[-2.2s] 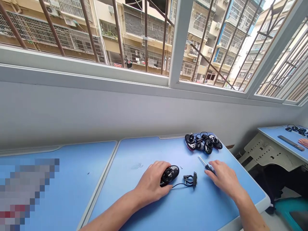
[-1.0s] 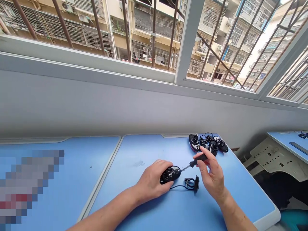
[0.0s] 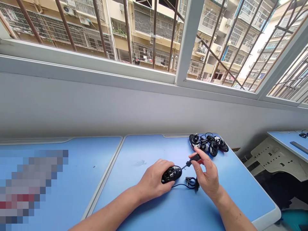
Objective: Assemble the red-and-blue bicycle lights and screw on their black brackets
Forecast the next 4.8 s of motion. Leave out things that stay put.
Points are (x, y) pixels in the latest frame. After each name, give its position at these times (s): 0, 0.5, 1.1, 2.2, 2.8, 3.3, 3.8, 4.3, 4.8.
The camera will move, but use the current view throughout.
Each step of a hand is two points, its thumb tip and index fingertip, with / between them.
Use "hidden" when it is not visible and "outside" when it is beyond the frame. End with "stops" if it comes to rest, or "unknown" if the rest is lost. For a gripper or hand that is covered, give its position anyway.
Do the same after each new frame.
black and red bicycle light with wired switch: (171, 175) (171, 175) (171, 174) (171, 175) (170, 174) (170, 174) (170, 173) (173, 173) (174, 167)
black-handled screwdriver: (191, 162) (191, 162) (189, 160) (192, 161) (194, 161) (194, 161) (204, 160) (200, 166) hidden
left hand: (169, 181)/(175, 173) (169, 181)/(176, 172) (169, 181)/(175, 172) (169, 181)/(175, 172) (169, 181)/(175, 172) (168, 179)/(174, 171) (168, 178)/(175, 169) (165, 176)/(178, 168) (165, 169)/(179, 165)
right hand: (195, 161)/(195, 149) (194, 162)/(193, 150) (193, 161)/(191, 150) (193, 161)/(194, 152) (196, 161)/(196, 151) (197, 158)/(196, 154) (204, 159)/(207, 162) (200, 165)/(198, 165) (181, 166)/(177, 165)

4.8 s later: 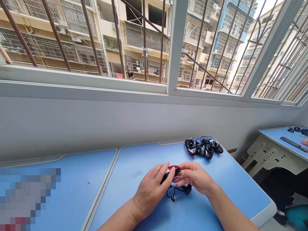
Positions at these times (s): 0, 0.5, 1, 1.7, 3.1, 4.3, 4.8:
black and red bicycle light with wired switch: (171, 174) (171, 177) (171, 175) (172, 176) (169, 176) (164, 175) (164, 180)
left hand: (162, 177)/(176, 171) (163, 185)/(176, 166) (160, 179)/(177, 168) (160, 181)/(177, 168) (161, 184)/(175, 166) (167, 172)/(171, 168) (169, 170)/(168, 178)
right hand: (177, 172)/(173, 172) (180, 169)/(175, 169) (180, 171)/(175, 170) (179, 171)/(178, 172) (178, 172)/(172, 169) (185, 167)/(182, 165) (185, 173)/(176, 172)

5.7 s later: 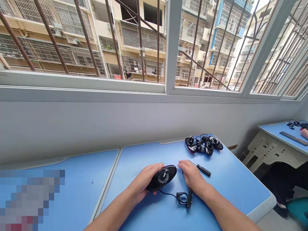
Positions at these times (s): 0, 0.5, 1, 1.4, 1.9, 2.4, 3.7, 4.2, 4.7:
black and red bicycle light with wired switch: (162, 178) (163, 177) (170, 178) (170, 179) (169, 181) (167, 182) (166, 180) stops
left hand: (168, 163)/(166, 172) (167, 163)/(168, 171) (167, 186)/(172, 177) (159, 175)/(157, 178) (152, 178)/(157, 170) (155, 190)/(157, 183) (158, 190)/(166, 170) (159, 190)/(165, 171) (161, 189)/(166, 178)
right hand: (184, 169)/(176, 167) (179, 178)/(175, 161) (176, 187)/(172, 169) (177, 185)/(173, 170) (174, 188)/(172, 175) (175, 190)/(173, 176) (172, 189)/(172, 178) (173, 189)/(171, 177) (173, 188)/(169, 175)

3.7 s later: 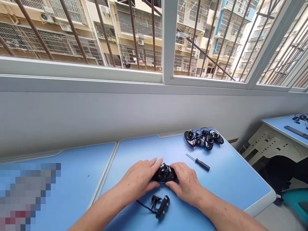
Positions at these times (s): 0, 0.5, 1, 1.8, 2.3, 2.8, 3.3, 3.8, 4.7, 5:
black and red bicycle light with wired switch: (164, 173) (164, 173) (164, 173) (162, 171) (161, 171) (159, 173) (160, 175) (161, 174) (157, 165) (155, 163)
black-handled screwdriver: (199, 162) (199, 162) (199, 162) (199, 162) (199, 162) (199, 162) (199, 162) (199, 162) (194, 161) (194, 156)
left hand: (155, 183)/(164, 164) (156, 183)/(163, 165) (157, 183)/(163, 172) (155, 183)/(160, 171) (153, 183)/(162, 165) (152, 190)/(159, 172) (154, 182)/(161, 165) (142, 169)/(163, 156) (156, 175)/(158, 164) (151, 171)/(153, 164)
right hand: (169, 183)/(169, 172) (171, 182)/(168, 171) (171, 181)/(167, 169) (190, 155)/(186, 152) (189, 157)/(185, 156) (186, 159)/(183, 158) (181, 165)/(177, 164) (198, 155)/(195, 153) (204, 162)/(203, 164) (203, 156)/(201, 159)

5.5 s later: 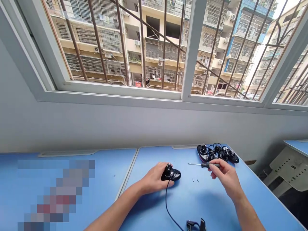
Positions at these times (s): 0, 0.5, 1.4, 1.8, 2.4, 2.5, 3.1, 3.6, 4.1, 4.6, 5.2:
black and red bicycle light with wired switch: (171, 174) (176, 178) (178, 180) (178, 182) (178, 183) (178, 183) (179, 183) (179, 183) (178, 183) (179, 183) (176, 186)
black-handled screwdriver: (205, 165) (183, 171) (179, 155) (179, 155) (175, 155) (174, 156) (174, 156) (178, 159) (177, 155) (178, 156) (177, 160)
left hand: (170, 183)/(173, 172) (178, 186)/(177, 178) (180, 194)/(178, 180) (180, 197)/(179, 183) (184, 190)/(181, 184) (181, 189)/(181, 185) (182, 192)/(181, 184) (184, 192)/(180, 185) (182, 191)/(177, 186) (181, 191)/(181, 184) (180, 192)/(179, 188)
right hand: (210, 164)/(209, 165) (192, 172)/(191, 171) (187, 163)/(187, 166) (186, 163)/(185, 163) (179, 164)/(173, 155) (179, 163)/(173, 155) (180, 164)/(177, 164) (180, 167)/(177, 170) (176, 162)/(173, 158) (176, 167)/(177, 159) (174, 169)/(172, 166)

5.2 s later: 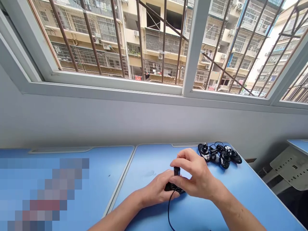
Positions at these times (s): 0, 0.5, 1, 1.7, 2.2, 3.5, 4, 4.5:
black-handled screwdriver: (177, 172) (181, 167) (178, 167) (179, 174) (180, 165) (180, 161) (180, 161) (177, 167)
left hand: (179, 194)/(178, 189) (181, 194)/(179, 186) (180, 193)/(177, 188) (181, 194)/(179, 188) (179, 191)/(176, 187) (179, 186)/(178, 188) (179, 187)/(179, 188) (176, 192)/(178, 190)
right hand: (172, 173)/(170, 169) (180, 168)/(178, 165) (180, 165)/(173, 161) (179, 173)/(174, 173) (178, 165)/(174, 163) (182, 161)/(175, 159) (182, 163)/(176, 156) (176, 166)/(172, 162)

